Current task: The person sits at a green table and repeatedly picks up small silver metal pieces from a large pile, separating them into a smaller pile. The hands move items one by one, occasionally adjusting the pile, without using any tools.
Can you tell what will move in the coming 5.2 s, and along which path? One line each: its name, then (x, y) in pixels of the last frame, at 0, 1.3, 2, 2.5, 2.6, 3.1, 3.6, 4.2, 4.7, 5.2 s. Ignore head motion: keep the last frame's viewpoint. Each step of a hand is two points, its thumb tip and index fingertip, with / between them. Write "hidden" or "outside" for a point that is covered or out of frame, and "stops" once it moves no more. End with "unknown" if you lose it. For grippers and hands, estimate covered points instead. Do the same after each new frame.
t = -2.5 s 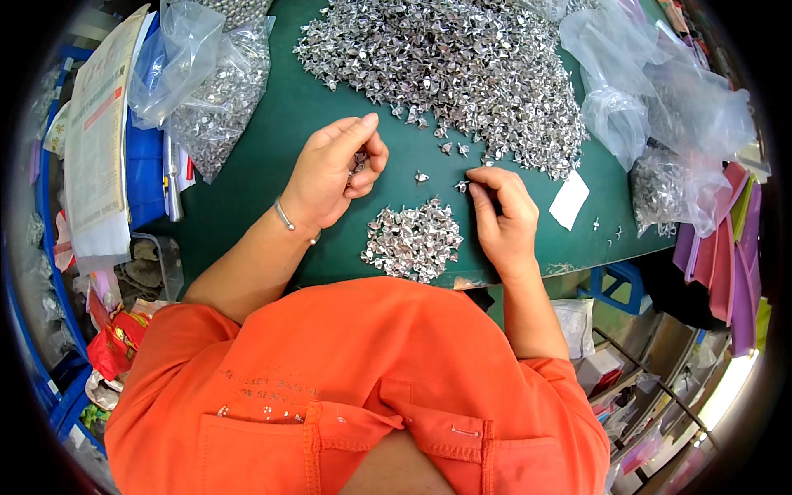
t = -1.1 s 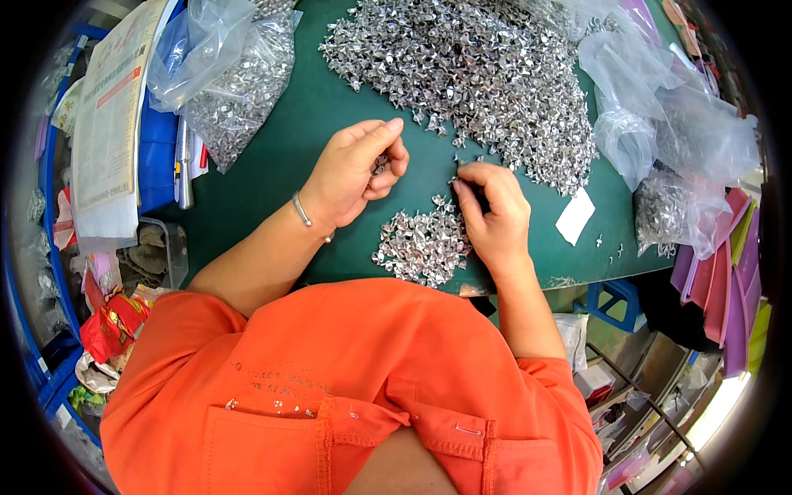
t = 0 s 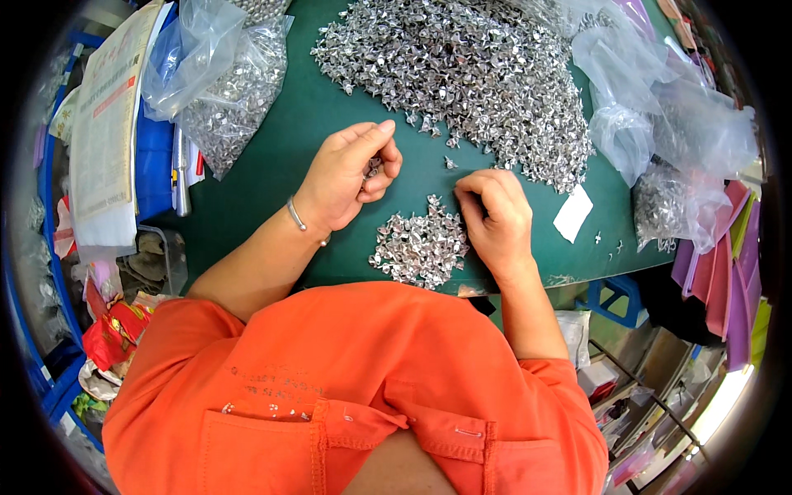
small silver metal piece: (449, 162) (449, 162) (445, 175) (429, 205) (426, 206) hidden hidden hidden hidden hidden
small silver metal piece: hidden hidden hidden hidden hidden (441, 155) (441, 155) (441, 155) (440, 154) (438, 174)
right hand: (463, 189)/(466, 183) (458, 209)/(462, 204) (458, 175)/(456, 169) (452, 202)/(439, 192) (458, 177)/(440, 163) (493, 164)/(490, 149) (496, 160)/(498, 158) (489, 180)/(489, 175) (455, 162)/(449, 154) (450, 175)/(452, 168)

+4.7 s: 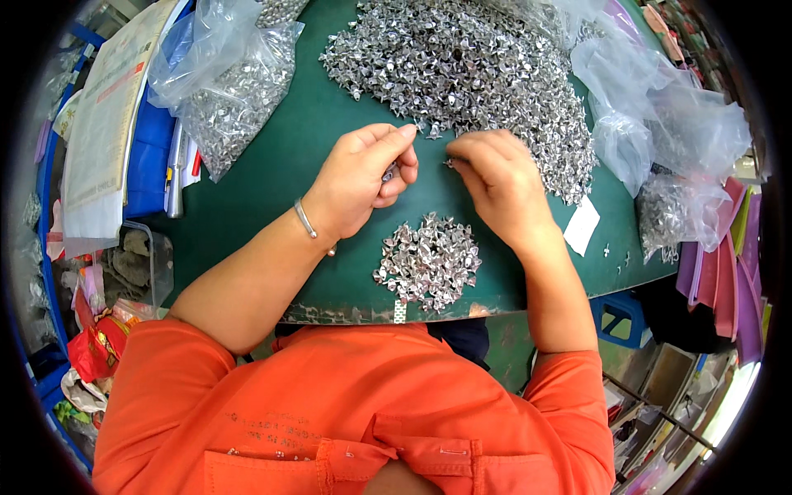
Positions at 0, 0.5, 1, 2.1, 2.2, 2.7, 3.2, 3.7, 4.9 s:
small silver metal piece: (449, 162) (447, 185) hidden hidden hidden hidden hidden hidden hidden
small silver metal piece: hidden hidden (485, 171) (492, 205) (491, 205) (491, 216) hidden hidden hidden
right hand: (464, 173)/(459, 163) (458, 188)/(461, 179) (494, 165)/(487, 157) (498, 214)/(499, 203) (499, 215)/(499, 205) (516, 205)/(516, 193) (483, 194)/(483, 189) (481, 224)/(487, 214) (507, 231)/(511, 228)

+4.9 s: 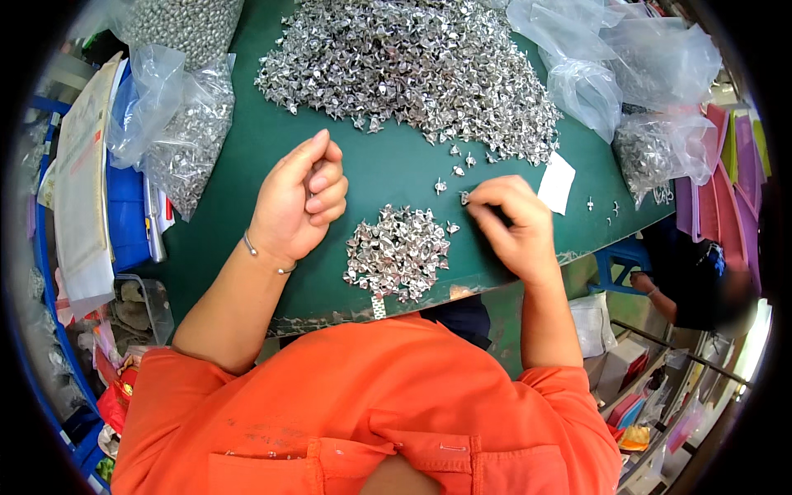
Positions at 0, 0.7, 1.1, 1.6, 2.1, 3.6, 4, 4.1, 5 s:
small silver metal piece: (465, 197) (453, 229) (453, 229) (453, 229) (453, 229) hidden hidden hidden hidden
small silver metal piece: hidden (455, 150) (455, 150) (455, 150) (455, 150) (455, 150) (455, 150) (455, 150) (444, 179)
right hand: (476, 205)/(478, 201) (448, 187)/(448, 182) (482, 194)/(479, 188) (462, 187)/(465, 179) (479, 172)/(479, 166) (481, 210)/(468, 210) (470, 198)/(469, 193) (456, 207)/(452, 195) (469, 177)/(464, 169)

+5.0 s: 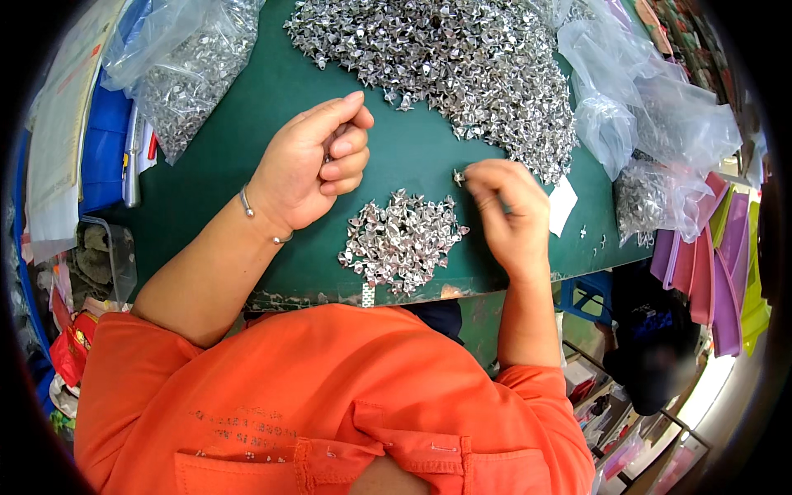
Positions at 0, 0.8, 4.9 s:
right hand: (483, 180)/(482, 172) (500, 165)/(476, 137) (482, 184)/(480, 176)

